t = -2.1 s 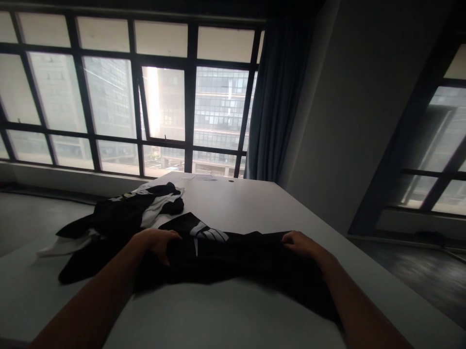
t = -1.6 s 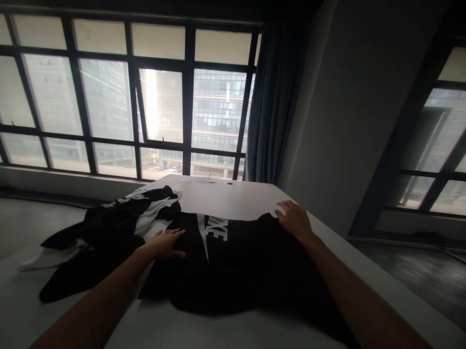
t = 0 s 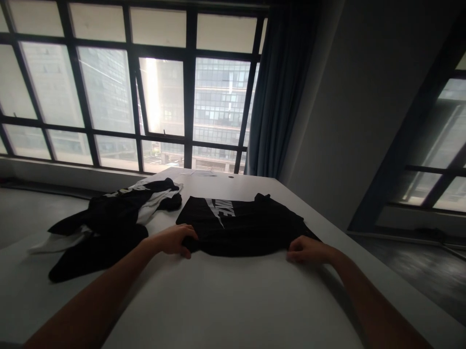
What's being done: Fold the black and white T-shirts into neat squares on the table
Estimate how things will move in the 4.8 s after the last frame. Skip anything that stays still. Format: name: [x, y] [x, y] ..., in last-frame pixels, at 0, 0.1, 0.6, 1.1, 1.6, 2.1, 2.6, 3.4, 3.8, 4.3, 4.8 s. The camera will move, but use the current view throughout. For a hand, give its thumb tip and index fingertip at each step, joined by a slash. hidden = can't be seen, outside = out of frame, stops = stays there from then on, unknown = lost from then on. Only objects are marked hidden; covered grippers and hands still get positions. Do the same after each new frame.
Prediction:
black Nike T-shirt: [240, 228] [241, 226] [240, 215] [238, 219] [239, 221] [229, 234] [237, 245] [235, 270] [228, 250] [228, 245] [228, 232]
left hand: [192, 256]/[199, 241] [191, 252]/[196, 242] [188, 211]/[185, 207] [207, 256]/[211, 242] [198, 223]/[194, 225] [196, 241]/[195, 230] [189, 239]/[189, 225] [188, 230]/[180, 230] [193, 229]/[195, 214] [192, 226]/[192, 212] [199, 201]/[198, 195]
right hand: [285, 251]/[292, 258] [288, 251]/[288, 249] [279, 231]/[279, 228] [287, 228]/[287, 230] [283, 232]/[280, 230] [276, 253]/[274, 249] [291, 250]/[285, 237] [289, 241]/[295, 239] [258, 210]/[256, 202] [264, 226]/[268, 220] [262, 207]/[266, 203]

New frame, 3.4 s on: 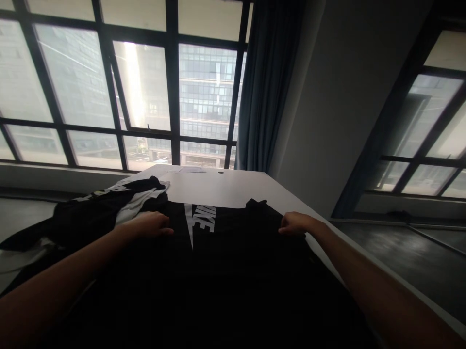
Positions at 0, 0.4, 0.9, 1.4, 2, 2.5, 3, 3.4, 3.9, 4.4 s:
black Nike T-shirt: [224, 271] [217, 250] [218, 245] [217, 230] [224, 229] [223, 231] [226, 244] [227, 237] [228, 234] [228, 229]
left hand: [173, 234]/[164, 234] [179, 231]/[181, 215] [178, 228]/[178, 213] [186, 201]/[185, 194] [145, 242]/[152, 240] [148, 238]/[150, 241] [148, 237]/[149, 237] [151, 246]/[160, 229] [151, 228]/[153, 221] unknown
right hand: [278, 236]/[283, 235] [247, 207]/[246, 199] [253, 223]/[258, 216] [252, 203]/[255, 199] [310, 247]/[295, 234] [294, 244]/[291, 244] [299, 235]/[302, 241] [301, 242]/[296, 229] [300, 229]/[296, 227] [296, 222]/[292, 222]

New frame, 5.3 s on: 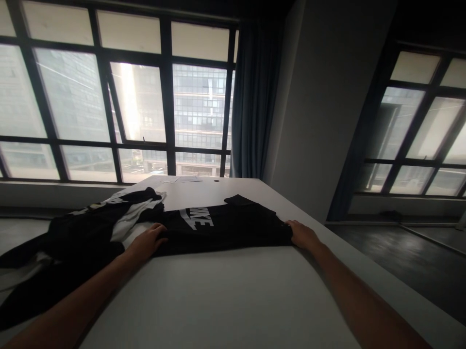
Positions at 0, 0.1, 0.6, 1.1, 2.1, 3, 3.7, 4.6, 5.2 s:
black Nike T-shirt: [226, 228] [224, 230] [224, 240] [225, 239] [228, 239] [228, 234] [227, 239] stops
left hand: [166, 239]/[167, 235] [165, 238]/[165, 236] [142, 259]/[154, 245] [145, 238]/[150, 227] [160, 251]/[163, 235] [156, 256]/[165, 233] [153, 255]/[155, 246] [163, 238]/[157, 238] [150, 263]/[160, 250]
right hand: [295, 236]/[284, 226] [287, 235]/[276, 224] [289, 238]/[284, 234] [286, 221]/[286, 219] [305, 243]/[304, 241] [292, 234]/[293, 227] [301, 237]/[298, 227] [265, 240]/[265, 230] [266, 240]/[265, 230]

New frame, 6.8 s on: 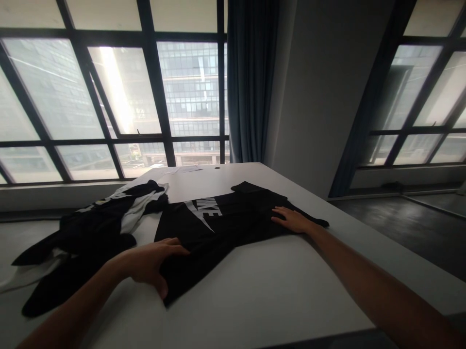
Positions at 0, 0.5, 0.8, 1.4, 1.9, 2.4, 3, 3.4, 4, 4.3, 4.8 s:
black Nike T-shirt: [227, 220] [240, 216] [237, 219] [237, 222] [235, 224] [233, 246] [231, 244] [232, 243] [230, 259] [224, 257] [214, 229]
left hand: [164, 301]/[190, 255] [182, 255]/[194, 253] [171, 224]/[173, 214] [170, 255]/[175, 231] [191, 243]/[194, 230] [177, 259]/[181, 249] [173, 250]/[168, 248] [198, 255]/[205, 240] [179, 231]/[181, 225] [166, 227]/[168, 221] [158, 220]/[162, 219]
right hand: [271, 218]/[271, 211] [281, 217]/[282, 210] [281, 217]/[280, 209] [280, 219]/[281, 211] [271, 217]/[270, 210] [280, 213]/[282, 211] [287, 202]/[285, 201] [268, 216]/[266, 209] [262, 205]/[264, 205] [254, 202]/[244, 193] [272, 196]/[268, 194]

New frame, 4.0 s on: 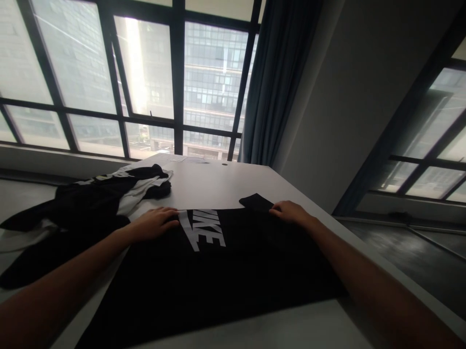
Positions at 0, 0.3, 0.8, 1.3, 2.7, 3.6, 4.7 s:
black Nike T-shirt: [227, 264] [220, 259] [215, 228] [218, 232] [229, 222] [230, 228] [224, 234]
left hand: [178, 224]/[181, 218] [165, 217]/[167, 211] [158, 209]/[163, 208] [156, 228]/[157, 227] [158, 227]/[159, 218] [147, 249]/[160, 232] [178, 223]/[174, 230]
right hand: [269, 212]/[271, 213] [259, 207]/[250, 196] [281, 204]/[278, 201] [294, 218]/[287, 215] [314, 223]/[313, 221] [321, 230]/[320, 232] [273, 224]/[277, 216]

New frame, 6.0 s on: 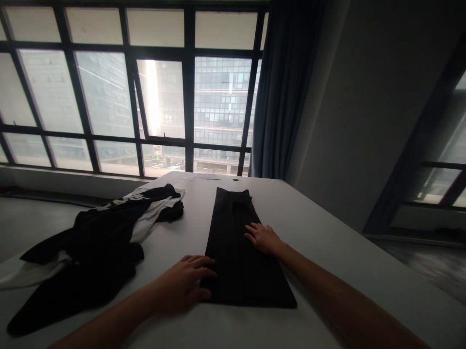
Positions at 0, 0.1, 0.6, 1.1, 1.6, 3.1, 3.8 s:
black Nike T-shirt: [239, 246] [241, 249] [250, 259] [254, 261] [249, 247] [242, 256] [238, 258]
left hand: [208, 299]/[219, 281] [213, 303]/[222, 284] [214, 289]/[224, 285] [224, 277]/[221, 278] [225, 262]/[220, 244] [227, 302]/[230, 268] [203, 275]/[211, 271]
right hand: [246, 234]/[246, 226] [258, 240]/[257, 233] [298, 277]/[277, 266] [291, 273]/[285, 277] [281, 263]/[275, 251] [264, 266]/[259, 248] [280, 270]/[266, 264]

